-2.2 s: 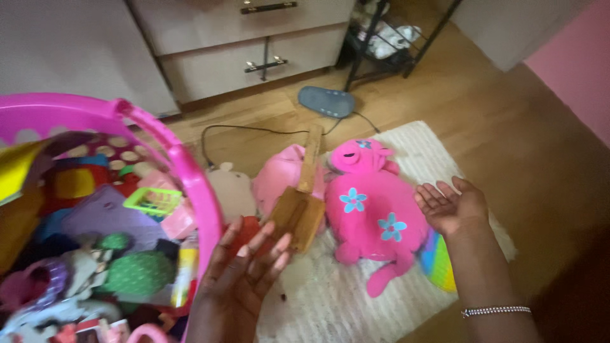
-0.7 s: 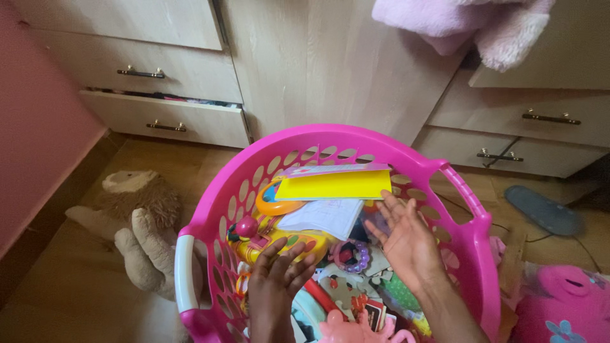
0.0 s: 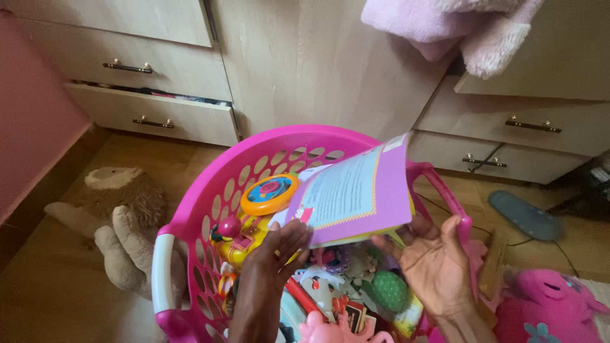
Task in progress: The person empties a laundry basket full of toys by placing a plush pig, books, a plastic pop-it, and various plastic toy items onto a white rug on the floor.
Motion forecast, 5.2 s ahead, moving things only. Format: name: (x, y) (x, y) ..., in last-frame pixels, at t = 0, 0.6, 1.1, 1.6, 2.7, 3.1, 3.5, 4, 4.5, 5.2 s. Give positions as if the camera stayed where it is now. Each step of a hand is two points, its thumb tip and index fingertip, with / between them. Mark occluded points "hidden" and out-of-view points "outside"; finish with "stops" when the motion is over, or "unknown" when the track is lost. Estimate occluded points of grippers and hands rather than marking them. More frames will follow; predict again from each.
purple picture book: (351, 195) (332, 183) (284, 244) (319, 240) outside outside outside outside outside outside
left hand: (269, 226)/(295, 226) (222, 212)/(286, 201) (177, 228)/(234, 203) (208, 228)/(243, 212) outside outside outside outside outside outside
right hand: (459, 216)/(412, 222) (462, 236)/(412, 276) (443, 252)/(412, 280) (403, 243)/(386, 219) outside outside outside outside outside (489, 279)/(509, 268)

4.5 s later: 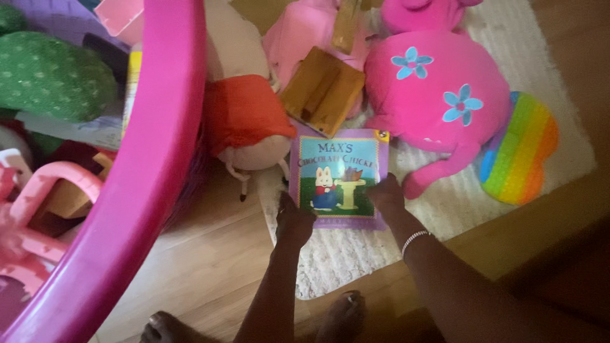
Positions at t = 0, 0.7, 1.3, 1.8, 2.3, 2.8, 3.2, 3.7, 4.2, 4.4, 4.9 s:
purple picture book: (338, 179) (313, 180) stops
pink mouse rattle: (33, 229) (33, 229) outside outside hidden (362, 175) (324, 162) stops
left hand: (313, 214)/(281, 192) (251, 179)/(254, 164) unknown
right hand: (367, 190)/(388, 177) outside outside unknown

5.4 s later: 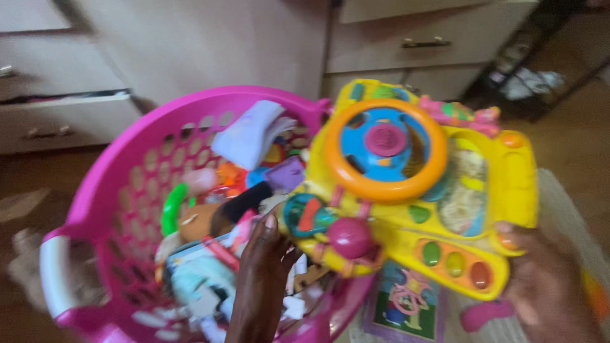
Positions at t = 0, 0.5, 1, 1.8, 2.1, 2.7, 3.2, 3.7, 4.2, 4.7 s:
yellow steering wheel toy: (415, 191) (518, 242) (450, 232) (411, 225) (409, 229) (422, 231) stops
pink and purple ring rattle: (253, 218) (253, 218) (253, 218) (253, 218) (253, 218) (249, 225) (245, 231) (319, 252) (355, 244) (423, 232)
left hand: (268, 219)/(291, 205) (353, 242)/(339, 232) (335, 246)/(331, 236) (341, 254)/(334, 239) (343, 254)/(333, 232) (287, 241)/(279, 225) (201, 255)/(193, 242) (295, 252)/(303, 238) (347, 247)/(344, 223) (352, 240)/(348, 220)
right hand: (504, 229)/(490, 210) (577, 291)/(577, 289) (477, 257)/(490, 258) (426, 255)/(433, 250) (423, 256)/(442, 263) (325, 221)/(330, 194) (250, 248)/(249, 234) (341, 252)/(330, 244) (372, 239)/(367, 225) (438, 235)/(436, 230)

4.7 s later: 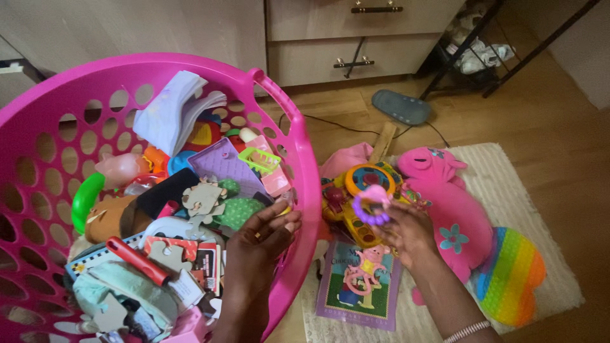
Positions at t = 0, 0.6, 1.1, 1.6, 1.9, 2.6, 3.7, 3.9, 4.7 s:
pink and purple ring rattle: (373, 205) (393, 212) stops
bunch of printed cards and paper: (193, 267) (193, 267) (193, 267) (193, 267) (202, 253) (172, 259) (182, 232) (185, 215) (237, 175)
small pink plastic piece: (189, 327) (189, 327) (189, 327) (189, 327) (189, 327) (189, 327) (218, 277) (214, 261) (238, 230)
left hand: (288, 225)/(286, 203) (289, 222)/(298, 215) (204, 233)/(216, 217) (79, 263)/(79, 246) (70, 271)/(70, 250) (71, 267)/(70, 248) (104, 259)/(101, 247) (125, 246)/(128, 236) (221, 241)/(226, 219)
right hand: (387, 207)/(385, 201) (404, 239)/(406, 233) (411, 199)/(413, 193) (255, 214)/(256, 201) (212, 261)/(220, 230) (181, 289)/(198, 250) (227, 227)/(241, 196) (232, 212)/(249, 181) (290, 182)/(301, 168)

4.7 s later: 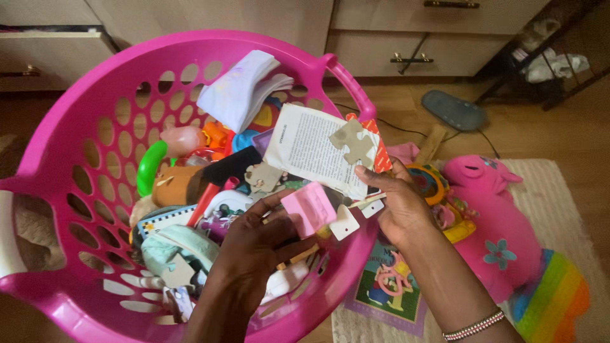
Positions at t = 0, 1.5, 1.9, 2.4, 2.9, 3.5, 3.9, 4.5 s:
bunch of printed cards and paper: (326, 152) (486, 283) (457, 303) (444, 290) (437, 296) stops
small pink plastic piece: (308, 209) (403, 281) (385, 264) (397, 273) (420, 279) (444, 312) (433, 292) (433, 292)
left hand: (294, 216)/(295, 197) (400, 285)/(407, 279) (378, 258)/(387, 257) (395, 263)/(397, 260) (431, 288)/(431, 274) (430, 271)/(428, 263) (427, 263)/(423, 260) (419, 236)/(426, 217)
right hand: (361, 170)/(370, 157) (513, 312)/(517, 305) (478, 320)/(477, 317) (468, 311)/(470, 319) (458, 279)/(443, 264) (458, 314)/(458, 302) (467, 300)/(467, 296) (491, 261)/(506, 250)

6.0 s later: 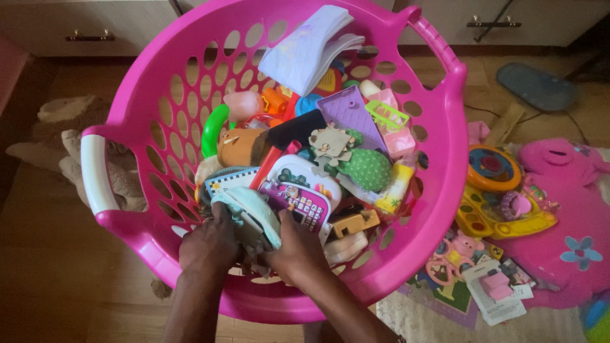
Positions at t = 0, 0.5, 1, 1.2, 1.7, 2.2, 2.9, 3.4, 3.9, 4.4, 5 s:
mint green fabric pouch: (248, 217) (251, 221) (306, 181) (334, 175) (500, 140) (605, 187) (537, 269) (573, 263) (580, 279) (557, 319) (586, 309)
left hand: (236, 244)/(217, 219) (245, 249)/(237, 224) (288, 190)/(286, 165) (319, 176)/(318, 151) (461, 136)/(463, 119) (559, 200)/(566, 170) (481, 263)/(484, 253) (468, 274)/(459, 257) (500, 241)/(503, 241) (507, 197)/(505, 201) (566, 119)/(558, 108)
right hand: (259, 255)/(279, 219) (266, 264)/(270, 224) (299, 216)/(310, 178) (324, 206)/(331, 174) (456, 183)/(455, 147) (566, 221)/(567, 185) (550, 273)/(551, 267) (583, 259)/(591, 265) (604, 246)/(609, 269) (570, 292)/(587, 290) (609, 202)/outside

